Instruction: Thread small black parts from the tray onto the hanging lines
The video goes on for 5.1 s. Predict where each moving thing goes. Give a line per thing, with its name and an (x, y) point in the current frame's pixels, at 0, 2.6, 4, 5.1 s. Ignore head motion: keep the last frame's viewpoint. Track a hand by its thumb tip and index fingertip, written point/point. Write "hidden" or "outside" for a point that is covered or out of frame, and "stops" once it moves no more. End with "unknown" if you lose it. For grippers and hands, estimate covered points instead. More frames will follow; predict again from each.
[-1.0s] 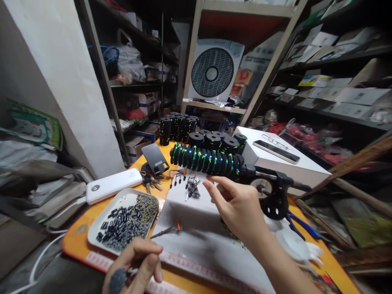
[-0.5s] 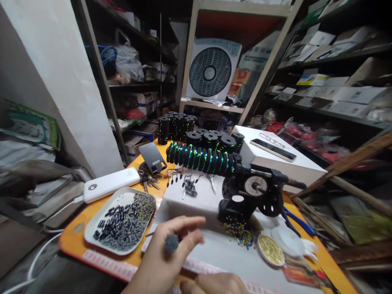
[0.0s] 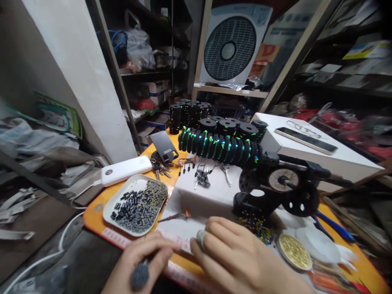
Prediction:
gray bead stopper bundle: (140, 275) hidden (181, 229) hidden
green bead stopper bundle: (201, 238) (212, 225) (219, 215) hidden
orange bead stopper bundle: (184, 215) hidden (193, 226) (193, 226)
right hand: (201, 252)/(193, 255) (203, 240)/(195, 249) (208, 234)/(202, 240) unknown

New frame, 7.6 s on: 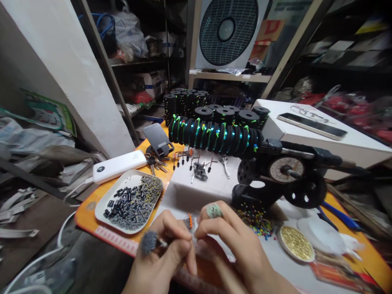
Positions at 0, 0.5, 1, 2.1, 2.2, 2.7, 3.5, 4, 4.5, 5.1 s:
gray bead stopper bundle: (149, 242) (143, 237) (137, 232) (164, 227) (157, 228) (159, 228) (160, 232) (167, 213) (161, 220) (156, 220)
green bead stopper bundle: (214, 212) (234, 161) (198, 232) (206, 214) (206, 215) (206, 218) (206, 224) (221, 202) (216, 207) (212, 213)
orange bead stopper bundle: (189, 221) (189, 221) (189, 221) (189, 221) (189, 221) (189, 221) (189, 221) (189, 221) (184, 218) (168, 221)
right hand: (206, 242)/(197, 244) (220, 179)/(204, 176) (190, 248)/(180, 254) (192, 235)/(185, 244) (192, 236)/(183, 243) (191, 243)/(181, 241) (194, 244)/(182, 251) (208, 224)/(207, 237) (200, 223)/(192, 228) (198, 232)/(189, 240)

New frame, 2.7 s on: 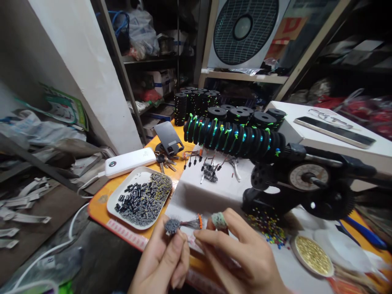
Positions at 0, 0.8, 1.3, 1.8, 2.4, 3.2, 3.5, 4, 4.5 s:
gray bead stopper bundle: (172, 226) (174, 231) (178, 212) (173, 219) (170, 218) (171, 222) (165, 221) (181, 221) (164, 229)
green bead stopper bundle: (219, 220) (219, 227) (237, 206) (232, 210) (227, 215) (226, 220) (222, 217) (230, 208) (220, 220)
orange bead stopper bundle: (199, 222) (199, 222) (199, 222) (197, 218) (182, 220) (182, 224) (177, 222) (200, 224) (200, 224)
left hand: (182, 231)/(184, 244) (189, 230)/(190, 223) (187, 218)/(194, 212) (199, 217)/(194, 222) (197, 224)/(197, 236) (192, 231)/(193, 243) (187, 226)/(184, 236) (185, 224)/(196, 206) (199, 234)/(201, 244)
right hand: (204, 244)/(194, 242) (207, 245)/(196, 252) (223, 227)/(222, 240) (215, 225)/(207, 229) (212, 234)/(203, 242) (209, 239)/(201, 240) (213, 238)/(206, 248) (216, 227)/(210, 232) (215, 247)/(204, 251)

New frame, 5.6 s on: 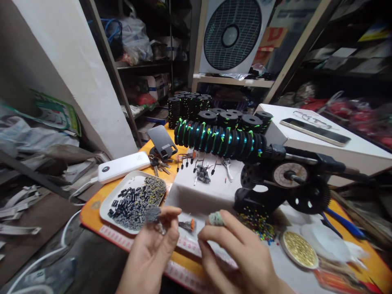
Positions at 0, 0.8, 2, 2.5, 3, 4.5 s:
gray bead stopper bundle: (152, 215) (191, 235) hidden hidden (125, 244) (169, 228)
green bead stopper bundle: (216, 219) (220, 211) (215, 219) (216, 218) (226, 209) (214, 218)
left hand: (174, 221)/(176, 214) (201, 232)/(203, 237) unknown
right hand: (210, 239)/(200, 248) (203, 229)/(195, 235) (204, 237)/(193, 242) (202, 237)/(192, 242) (214, 233)/(211, 244) (201, 234)/(191, 236)

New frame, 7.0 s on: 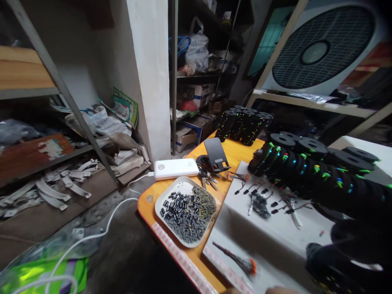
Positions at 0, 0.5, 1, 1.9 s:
gray bead stopper bundle: hidden (174, 185) (195, 213) (223, 268)

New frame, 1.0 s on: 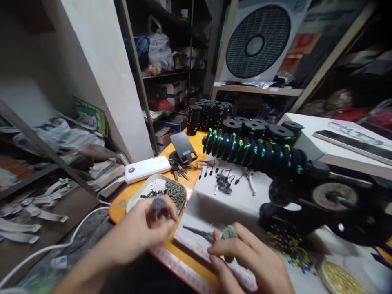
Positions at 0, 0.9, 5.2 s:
gray bead stopper bundle: (159, 205) (176, 243) hidden
green bead stopper bundle: (230, 234) (228, 238) (260, 239)
left hand: (174, 216)/(173, 220) (209, 251)/(207, 254) unknown
right hand: (222, 251)/(213, 260) (231, 270)/(235, 285) (248, 226)/(231, 229)

